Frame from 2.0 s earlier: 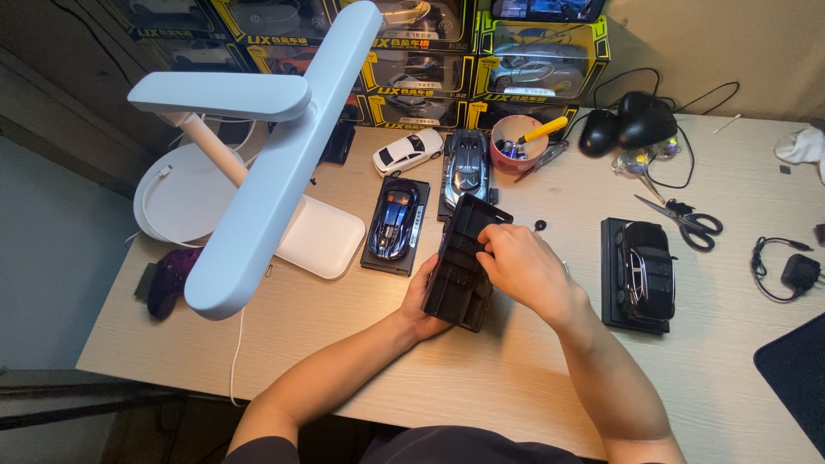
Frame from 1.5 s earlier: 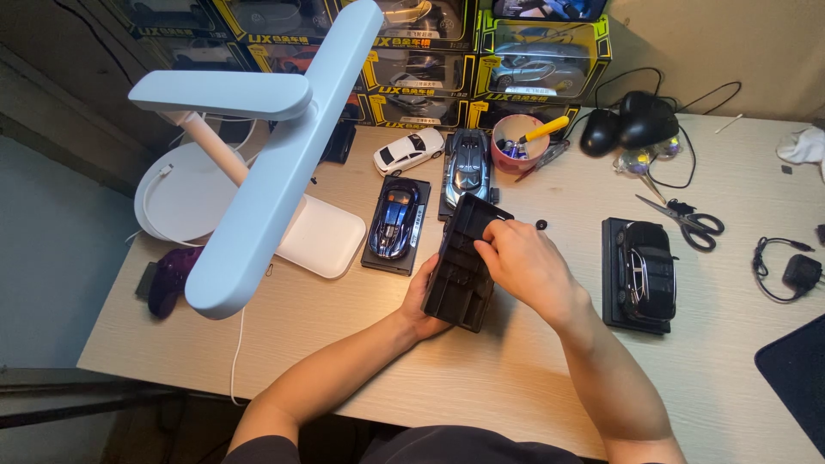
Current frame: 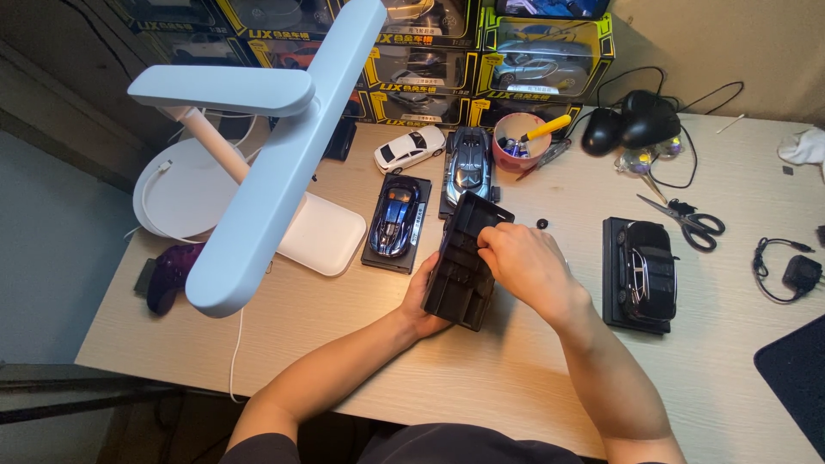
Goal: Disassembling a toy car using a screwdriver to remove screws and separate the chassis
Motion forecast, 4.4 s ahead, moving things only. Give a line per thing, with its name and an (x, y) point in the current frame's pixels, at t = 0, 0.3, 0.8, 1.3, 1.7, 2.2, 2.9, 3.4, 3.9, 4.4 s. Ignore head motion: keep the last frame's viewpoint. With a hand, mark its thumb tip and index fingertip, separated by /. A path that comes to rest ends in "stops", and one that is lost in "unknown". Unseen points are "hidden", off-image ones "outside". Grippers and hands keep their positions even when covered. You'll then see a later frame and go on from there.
right hand: (485, 246)/(489, 253) (480, 245)/(489, 256) (477, 245)/(487, 256) (479, 247)/(486, 253) (484, 242)/(489, 250) (533, 226)/(534, 228) (544, 236)/(538, 238) stops

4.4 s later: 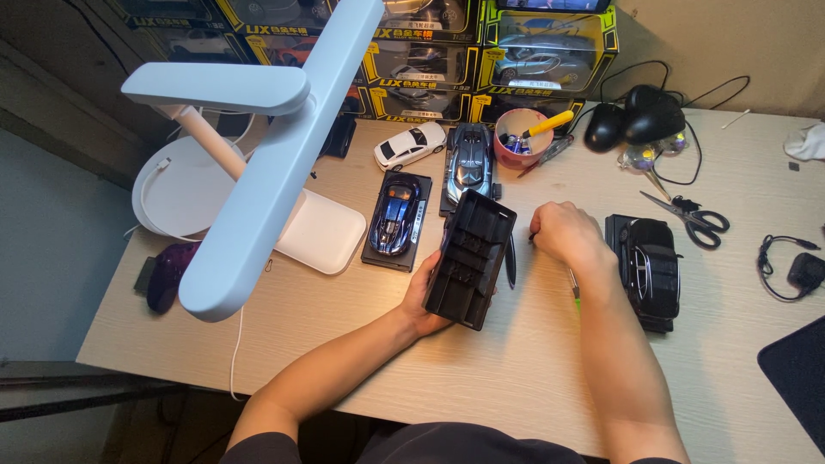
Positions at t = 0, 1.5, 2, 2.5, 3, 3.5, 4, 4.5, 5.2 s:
right hand: (545, 233)/(535, 236) (515, 226)/(514, 226) (512, 228)/(512, 227) (510, 230)/(511, 228) (509, 231)/(510, 228) (507, 233)/(509, 228) (508, 233)/(509, 228) (507, 234)/(508, 230) (505, 221)/(508, 222)

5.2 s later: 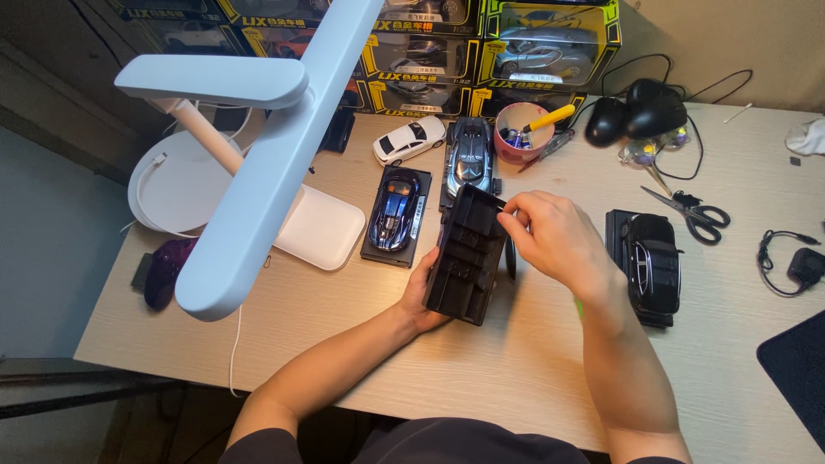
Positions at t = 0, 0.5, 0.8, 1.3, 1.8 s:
black plastic display base: (467, 255) (455, 238) (475, 244) (502, 312) (767, 370)
dark purple toy car with black chassis: hidden (421, 241) (425, 248) (347, 267) (385, 275)
left hand: (440, 240)/(479, 244) (444, 245)/(438, 232) (442, 252)/(435, 240) (310, 270)/(368, 257) (358, 265)/(404, 258)
right hand: (506, 217)/(509, 218) (431, 287)/(461, 212) (475, 288)/(451, 244) (519, 340)/(520, 286) (787, 390)/(814, 370)

